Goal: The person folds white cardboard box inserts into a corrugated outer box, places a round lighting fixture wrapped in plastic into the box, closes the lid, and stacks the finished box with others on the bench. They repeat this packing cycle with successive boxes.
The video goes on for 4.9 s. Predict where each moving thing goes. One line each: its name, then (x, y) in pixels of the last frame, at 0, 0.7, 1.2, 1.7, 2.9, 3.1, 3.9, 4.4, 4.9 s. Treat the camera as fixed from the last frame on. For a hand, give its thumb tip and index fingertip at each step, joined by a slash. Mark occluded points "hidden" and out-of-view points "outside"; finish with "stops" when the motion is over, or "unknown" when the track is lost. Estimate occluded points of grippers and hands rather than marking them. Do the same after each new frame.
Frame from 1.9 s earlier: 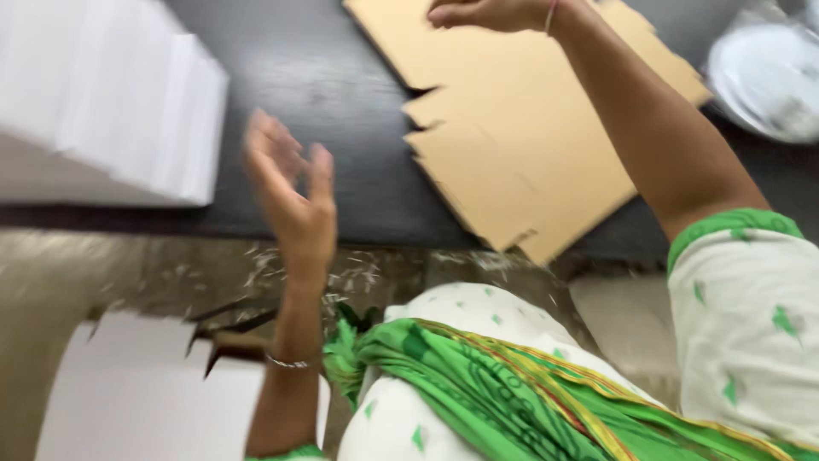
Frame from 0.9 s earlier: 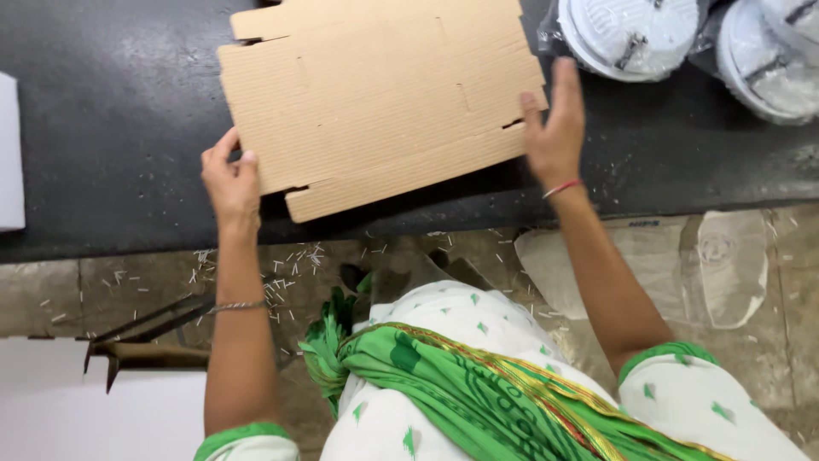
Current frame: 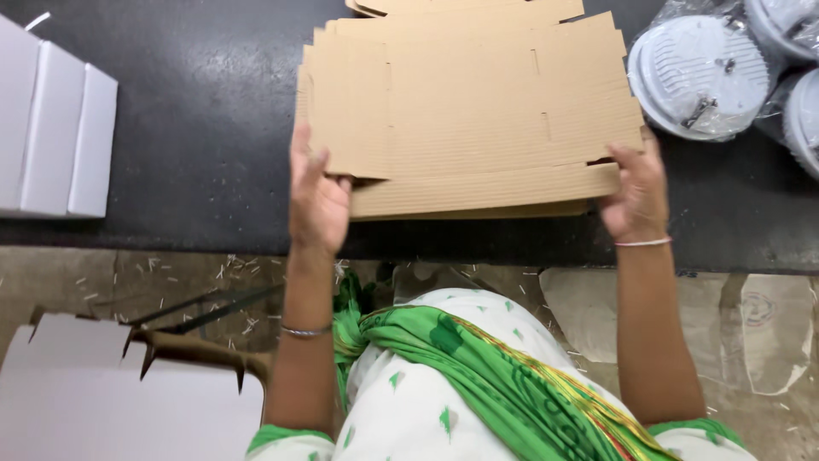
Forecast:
white and brown folding cardboard box: (463, 102) (458, 102) (454, 116) (465, 123) (456, 125) (456, 125) (461, 122) (472, 103) (472, 114)
left hand: (329, 155)/(315, 125) (376, 160)/(374, 155) (439, 141)/(422, 113) (399, 43)/(381, 36) (295, 84)/(315, 91) (380, 217)/(369, 194) (429, 193)/(420, 166) (332, 3)/outside (364, 7)/(403, 39)
right hand: (614, 150)/(619, 122) (575, 157)/(580, 127) (523, 127)/(509, 125) (525, 47)/(533, 43) (636, 68)/(596, 84) (609, 200)/(581, 202) (475, 241)/(466, 208) (494, 190)/(481, 185) (493, 193)/(478, 188)

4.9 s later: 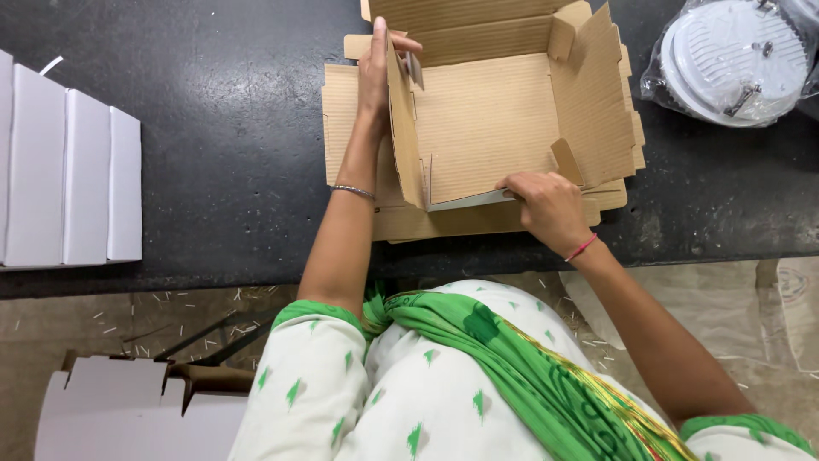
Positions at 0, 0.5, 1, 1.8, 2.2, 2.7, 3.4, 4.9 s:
white and brown folding cardboard box: (489, 118) (491, 121) (486, 120) (530, 101) (477, 122) (439, 117) (423, 125) (409, 144)
round white light fixture in plastic wrap: (733, 60) (733, 60) (733, 60) (733, 60) (733, 60) (733, 60) (733, 60) (661, 65)
left hand: (378, 24)/(415, 51) (422, 62)/(386, 34) (408, 85)/(380, 46) (480, 160)/(473, 146) (402, 127)/(420, 118) (486, 186)/(483, 165) (467, 183)/(456, 183) (470, 220)/(461, 176)
right hand: (518, 193)/(503, 189) (477, 205)/(459, 188) (459, 192)/(472, 168) (500, 171)/(510, 167) (454, 198)/(450, 184) (562, 127)/(544, 107) (523, 111)/(499, 121) (631, 119)/(654, 81)

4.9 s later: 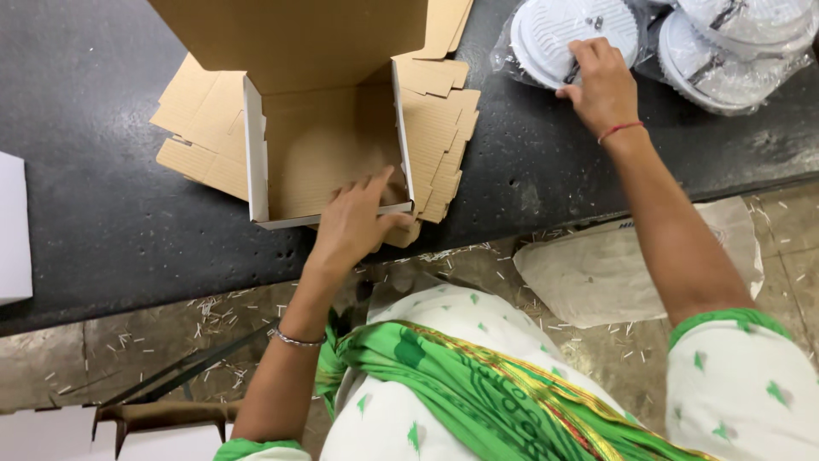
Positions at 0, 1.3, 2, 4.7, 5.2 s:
white and brown folding cardboard box: (330, 143) (369, 128) hidden hidden (304, 26)
round white light fixture in plastic wrap: (573, 32) (371, 137) (371, 137) hidden hidden
left hand: (405, 213)/(391, 170) (241, 78)/(165, 44) unknown
right hand: (559, 93)/(573, 52) (435, 80)/(425, 50) unknown

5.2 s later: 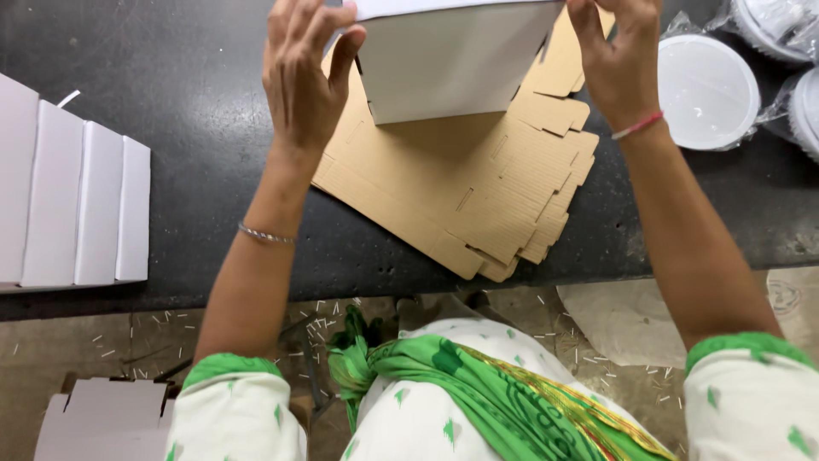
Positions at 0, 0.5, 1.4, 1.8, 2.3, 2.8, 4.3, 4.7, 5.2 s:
white and brown folding cardboard box: (450, 58) (443, 64) (286, 199) (224, 227) (199, 210) stops
white and brown folding cardboard box: (442, 147) (442, 147) (442, 147) (442, 147) (442, 142) (445, 140) (500, 187) stops
stack of flat brown cardboard blanks: (457, 158) (457, 158) (457, 158) (457, 158) (445, 154) (452, 153) hidden (532, 200) (532, 200)
left hand: (361, 26)/(348, 18) (346, 42)/(339, 38) (344, 297)/(301, 268) (325, 263)/(270, 233) (288, 237)/(243, 204) (329, 122)/(307, 115) (374, 249)/(342, 229) (416, 267)/(396, 233) (459, 209)/(451, 202)
right hand: (573, 14)/(570, 10) (488, 129)/(490, 126) (388, 200)/(380, 192) (370, 232)/(369, 190) (414, 230)/(414, 185) (563, 158)/(593, 132) (648, 191)/(649, 169) (604, 220)/(605, 188) (543, 192)/(530, 181)

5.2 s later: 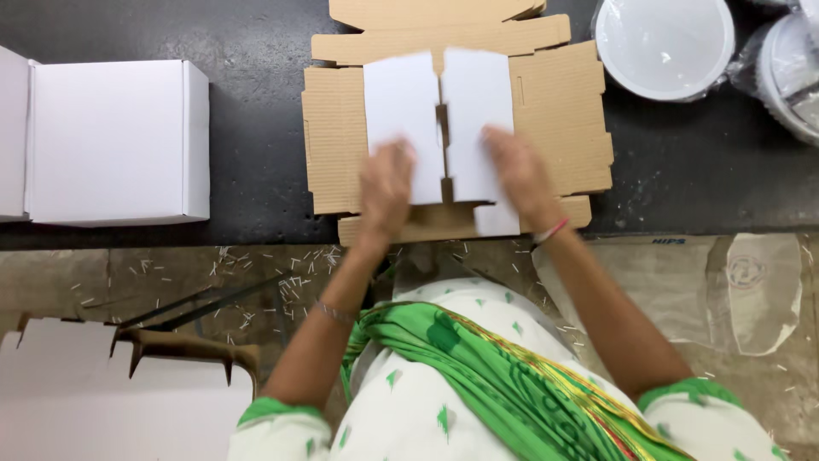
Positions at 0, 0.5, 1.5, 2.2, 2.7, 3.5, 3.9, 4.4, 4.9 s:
white and brown folding cardboard box: (442, 134) (457, 133) (451, 130) (443, 131) (449, 119) (456, 127) (466, 122) (462, 119) (493, 101)
left hand: (406, 157)/(405, 152) (385, 69)/(357, 50) (327, 23)/(354, 26) (403, 233)/(409, 203) (258, 103)/(288, 77) (341, 28)/(370, 43) (395, 60)/(364, 21) (390, 80)/(373, 47) (438, 118)/(429, 117)
right hand: (494, 141)/(486, 130) (520, 61)/(532, 47) (574, 13)/(556, 42) (470, 255)/(472, 235) (468, 202)/(465, 196) (479, 200)/(470, 194) (456, 204)/(431, 187) (409, 192)/(436, 152) (434, 179)/(447, 167)

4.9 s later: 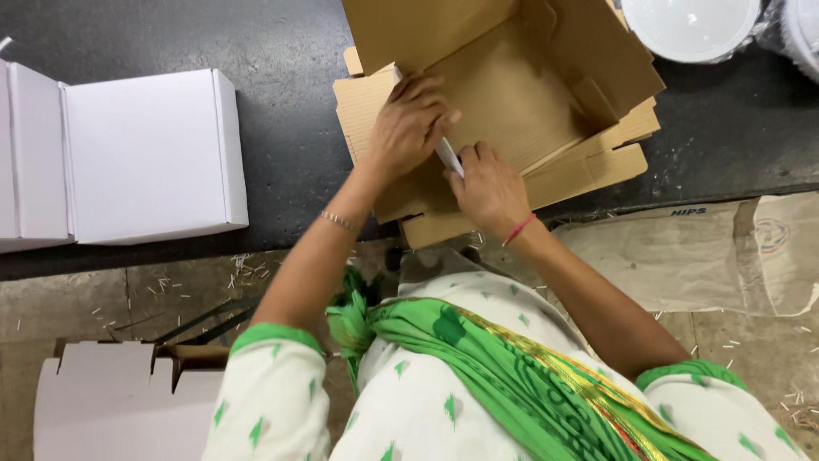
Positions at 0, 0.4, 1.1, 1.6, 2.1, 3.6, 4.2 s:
white and brown folding cardboard box: (505, 96) (504, 97) (459, 85) (465, 89) (459, 83) (486, 112) (495, 105)
small white cardboard scrap strip: (434, 123) (434, 123) (434, 123) (434, 123) (434, 123) (434, 123) (478, 115)
left hand: (453, 117)/(443, 116) (449, 105)/(424, 114) (452, 140)/(463, 91) (454, 162)/(458, 140) (475, 176)/(476, 178) (551, 208)/(543, 128) (478, 197)/(483, 191)
right hand: (451, 176)/(462, 163) (449, 175)/(457, 164) (622, 98)/(598, 52) (575, 125)/(555, 107) (579, 125)/(543, 128) (585, 67)/(564, 40) (459, 127)/(470, 128)

